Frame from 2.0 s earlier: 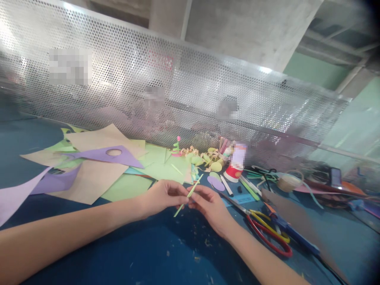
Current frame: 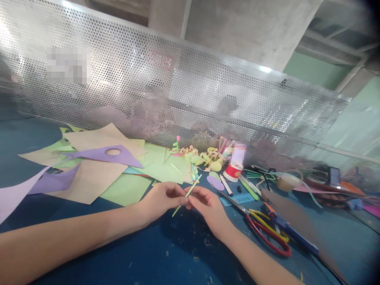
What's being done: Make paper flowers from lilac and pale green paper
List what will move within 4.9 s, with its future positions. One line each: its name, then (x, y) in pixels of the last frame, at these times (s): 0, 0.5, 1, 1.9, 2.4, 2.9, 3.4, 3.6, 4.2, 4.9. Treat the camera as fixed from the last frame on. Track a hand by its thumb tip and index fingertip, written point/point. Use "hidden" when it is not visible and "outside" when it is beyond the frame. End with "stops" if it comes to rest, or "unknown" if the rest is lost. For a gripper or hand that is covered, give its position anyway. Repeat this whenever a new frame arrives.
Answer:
pale green rolled paper stem: (186, 197) (186, 195) (187, 197) (187, 198) (189, 197) (188, 197) (222, 168) (239, 165) (244, 167) (249, 163)
left hand: (190, 199)/(187, 200) (189, 197)/(188, 198) (191, 199)/(188, 202) (188, 200)/(189, 204) (189, 202)/(189, 209) (189, 203)/(189, 209) (194, 191)/(193, 199) (211, 185)/(212, 182) (227, 185)/(221, 183) (219, 176)/(219, 175)
right hand: (189, 197)/(186, 192) (197, 188)/(194, 191) (192, 191)/(190, 196) (193, 191)/(188, 194) (194, 189)/(189, 196) (192, 191)/(186, 193) (226, 165)/(223, 169) (237, 165)/(235, 168) (241, 167)/(241, 171) (245, 164)/(244, 168)

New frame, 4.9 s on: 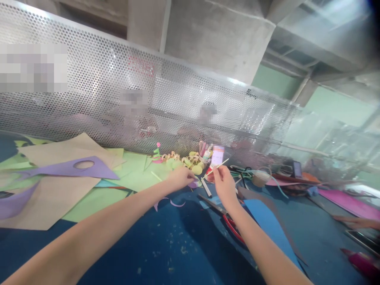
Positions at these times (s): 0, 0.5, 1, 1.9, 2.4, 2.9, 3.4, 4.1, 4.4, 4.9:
pale green rolled paper stem: (217, 167) (186, 184) (166, 198) (162, 203) (164, 200) (166, 195) (161, 190) (154, 187) (155, 189) (151, 179)
lilac paper circle: (193, 184) (168, 214) (154, 220) stops
red and yellow scissors: (229, 222) (229, 222) (229, 222) (229, 222) (229, 222) (229, 222) (225, 218) (225, 213) (214, 183) (191, 195)
left hand: (195, 181)/(195, 180) (165, 214)/(176, 219) (152, 229)/(156, 213) (150, 224)/(157, 212) (154, 214)/(160, 210) (156, 213)/(158, 214) (153, 208)/(156, 207) (150, 203)/(151, 205) (149, 202)/(152, 205) (140, 187)/(143, 194)
right hand: (214, 167)/(214, 172) (187, 181)/(188, 184) (164, 203)/(163, 204) (159, 210)/(159, 210) (159, 210)/(160, 210) (165, 199)/(164, 203) (233, 227)/(230, 221) (232, 216)/(227, 212) (211, 190)/(208, 185) (182, 195)/(182, 203)

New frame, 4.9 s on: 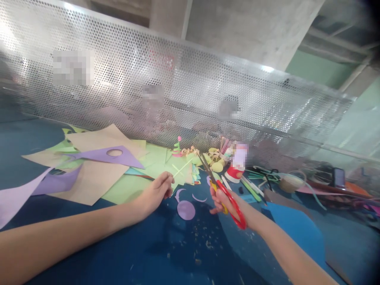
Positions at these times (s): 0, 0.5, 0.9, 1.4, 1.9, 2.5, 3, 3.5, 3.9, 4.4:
pale green rolled paper stem: (180, 170) (186, 178) (186, 179) (187, 177) (187, 180) stops
red and yellow scissors: (221, 192) (216, 197) (215, 196) (217, 196) stops
left hand: (171, 177)/(173, 185) (177, 182)/(177, 191) (178, 182)/(178, 192) (179, 182)/(177, 190) (180, 184)/(182, 192) stops
right hand: (215, 190)/(212, 198) (207, 195)/(208, 204) (205, 197)/(210, 207) (207, 193)/(210, 204) (207, 193)/(214, 206) (208, 195)/(210, 207) (208, 196)/(215, 210) (207, 196)/(213, 211) (207, 195)/(208, 212) (207, 193)/(212, 210)

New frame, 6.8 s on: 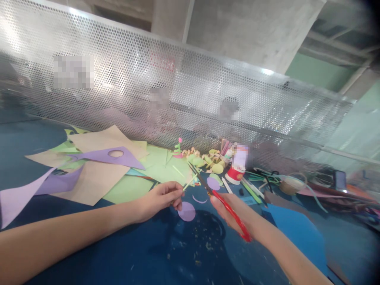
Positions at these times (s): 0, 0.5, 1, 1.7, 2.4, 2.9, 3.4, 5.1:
pale green rolled paper stem: (186, 187) (184, 183) (195, 186) (194, 191) stops
red and yellow scissors: (220, 199) (228, 193) (239, 199) (227, 194) (235, 196) stops
blue paper sheet: (300, 233) (300, 233) (300, 233) (300, 233) (300, 233) hidden hidden (260, 203)
left hand: (183, 191)/(183, 197) (183, 187)/(182, 193) (194, 201)/(193, 203) (192, 208)/(191, 207) stops
right hand: (208, 196)/(218, 211) (218, 190)/(220, 196) (236, 195)/(242, 203) (227, 191)/(232, 191) (254, 208)/(256, 208) unknown

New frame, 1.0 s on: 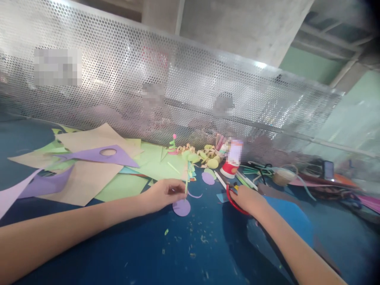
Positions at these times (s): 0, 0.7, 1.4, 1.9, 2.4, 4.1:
red and yellow scissors: (232, 192) (221, 188) (228, 190) stops
blue paper sheet: (292, 219) (292, 219) (292, 219) hidden hidden (252, 195)
left hand: (187, 196)/(185, 199) (185, 203)/(184, 203) stops
right hand: (230, 188)/(236, 196) (221, 185)/(226, 185) (246, 200)/(249, 201) unknown

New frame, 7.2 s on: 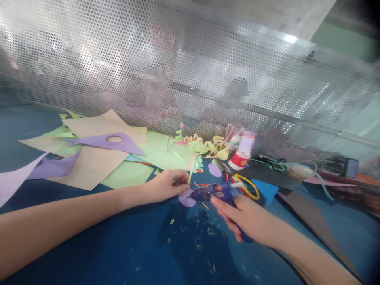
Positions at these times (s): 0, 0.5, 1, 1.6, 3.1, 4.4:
pale green rolled paper stem: (191, 173) (191, 173) (190, 171) (190, 172) (196, 177) (195, 181)
dark blue hot glue gun: (218, 196) (219, 195) (218, 195) (218, 196) (283, 230) (283, 230)
left hand: (189, 187)/(187, 189) (190, 187)/(187, 189) (190, 187)/(187, 188) (189, 187)/(187, 188) (189, 190)/(190, 190) (180, 195)/(189, 190)
right hand: (212, 199)/(223, 218) (212, 199)/(220, 217) (212, 198)/(221, 216) (212, 198)/(222, 217) (193, 184)/(191, 180) (191, 189)/(189, 191)

